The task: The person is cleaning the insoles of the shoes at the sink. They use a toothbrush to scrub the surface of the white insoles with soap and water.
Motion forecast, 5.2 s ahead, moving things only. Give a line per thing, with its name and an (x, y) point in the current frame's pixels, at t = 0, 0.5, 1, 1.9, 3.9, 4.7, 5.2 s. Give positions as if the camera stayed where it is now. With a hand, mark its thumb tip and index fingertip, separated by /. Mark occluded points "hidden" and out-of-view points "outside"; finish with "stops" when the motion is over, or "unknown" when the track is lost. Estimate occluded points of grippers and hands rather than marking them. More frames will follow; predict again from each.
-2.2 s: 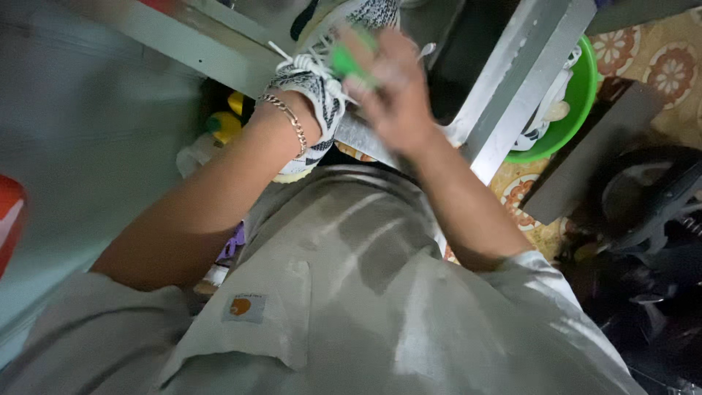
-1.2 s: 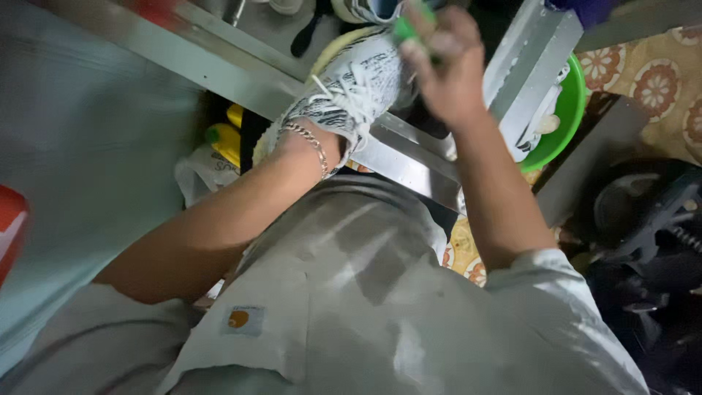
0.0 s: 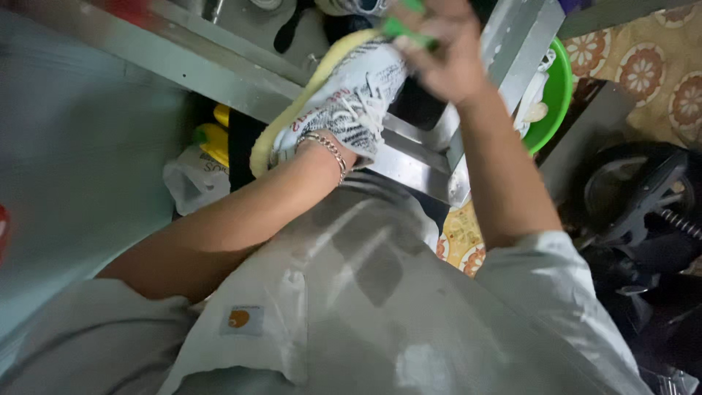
black-and-white striped sneaker with yellow sole: (338, 101) (338, 101) (333, 103) (331, 87) (336, 65) outside outside
green scrub brush: (406, 26) (404, 27) (372, 50) (389, 51) hidden hidden hidden
left hand: (378, 115)/(371, 87) (377, 108)/(374, 90) (370, 128)/(364, 107) (351, 100)/(356, 79) outside outside outside
right hand: (385, 52)/(368, 37) (391, 51)/(378, 27) (376, 70)/(372, 55) (372, 89)/(377, 86) (384, 64)/(388, 36) outside outside

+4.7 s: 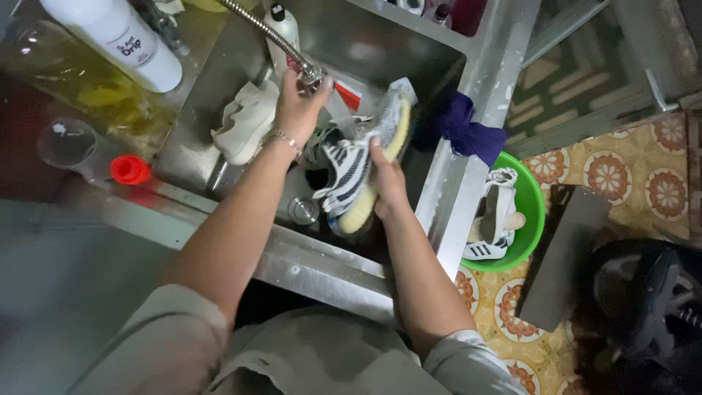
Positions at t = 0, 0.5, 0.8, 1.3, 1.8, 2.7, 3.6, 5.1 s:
black-and-white striped sneaker with yellow sole: (364, 165) (349, 157) (345, 150) (338, 156) (351, 122) (369, 92) (359, 104) (368, 100)
flexible chrome faucet sprayer: (309, 76) (318, 77) (318, 73) (325, 64) (329, 70) stops
left hand: (332, 77)/(311, 62) (332, 77)/(325, 70) (330, 76)/(326, 63) (322, 75)/(325, 32) (301, 87)/(301, 93) (352, 97)/(356, 90) (353, 89)/(350, 101) (366, 84)/(357, 98)
right hand: (375, 140)/(369, 140) (354, 134)/(351, 140) (350, 129)/(347, 132) (342, 132)/(334, 135) (359, 109)/(352, 116) (385, 103)/(378, 113) (367, 110)/(380, 87) (381, 104)/(379, 92)

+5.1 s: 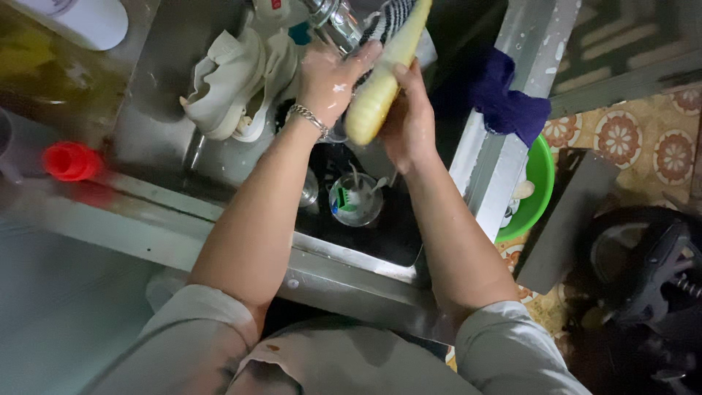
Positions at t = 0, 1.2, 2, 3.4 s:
black-and-white striped sneaker with yellow sole: (384, 66) (372, 74) (374, 76) (381, 125)
left hand: (384, 43)/(369, 62) (342, 62)/(353, 68) (336, 58)/(331, 52) (374, 66)/(366, 78)
right hand: (402, 72)/(397, 52) (366, 104)/(409, 45) (417, 73)/(414, 54) (385, 209)/(408, 127)

